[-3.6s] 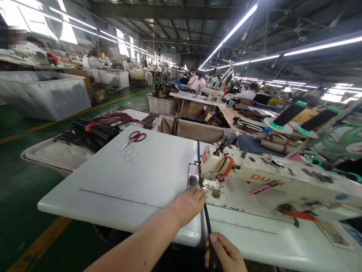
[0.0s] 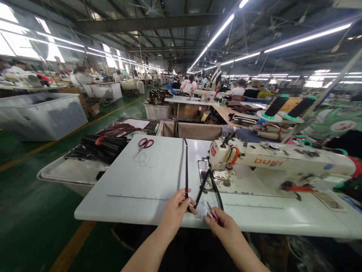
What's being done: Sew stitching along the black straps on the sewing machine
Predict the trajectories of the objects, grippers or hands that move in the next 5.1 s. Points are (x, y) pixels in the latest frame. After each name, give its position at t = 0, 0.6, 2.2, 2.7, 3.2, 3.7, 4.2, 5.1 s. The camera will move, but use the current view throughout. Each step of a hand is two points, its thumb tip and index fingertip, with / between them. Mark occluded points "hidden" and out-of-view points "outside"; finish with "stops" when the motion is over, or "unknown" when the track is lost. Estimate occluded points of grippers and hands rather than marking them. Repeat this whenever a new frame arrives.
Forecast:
pink thread snips: (212, 213) (211, 217) hidden hidden hidden (212, 223) (198, 204) (203, 203)
black strap: hidden hidden (181, 153) (182, 156) (183, 159) (185, 163) (189, 173) (190, 178)
chain of black straps: (216, 190) (217, 190) (219, 202) (220, 203) (221, 205) (221, 199) (219, 193) (221, 235)
left hand: (193, 197)/(191, 191) (197, 204)/(187, 182) (187, 184)/(183, 179) (188, 195)/(183, 184) (191, 204)/(185, 186) (192, 209)/(188, 190) (194, 221)/(188, 198) (193, 237)/(192, 206)

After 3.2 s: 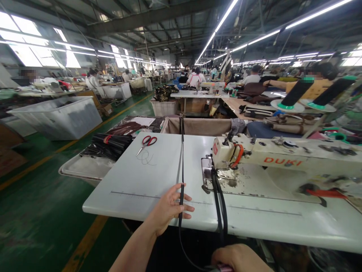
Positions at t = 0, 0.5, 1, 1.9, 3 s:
pink thread snips: hidden (213, 225) (199, 205) (204, 205) hidden
black strap: (183, 157) (185, 162) (188, 172) (188, 177) (188, 176)
chain of black straps: (223, 208) (223, 201) (221, 195) (221, 241) (217, 256)
left hand: (189, 205)/(185, 185) (190, 211)/(188, 190) (191, 224)/(188, 197) (189, 240)/(191, 206) (189, 262)/(192, 222)

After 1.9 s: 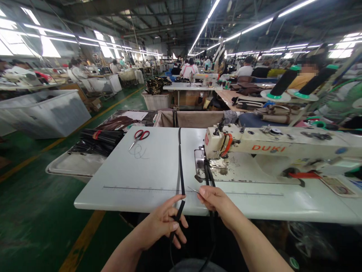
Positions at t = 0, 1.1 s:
chain of black straps: (212, 223) (208, 236)
left hand: (182, 225)/(185, 195) (182, 243)/(186, 209)
right hand: (199, 185)/(203, 201) (205, 193)/(211, 210)

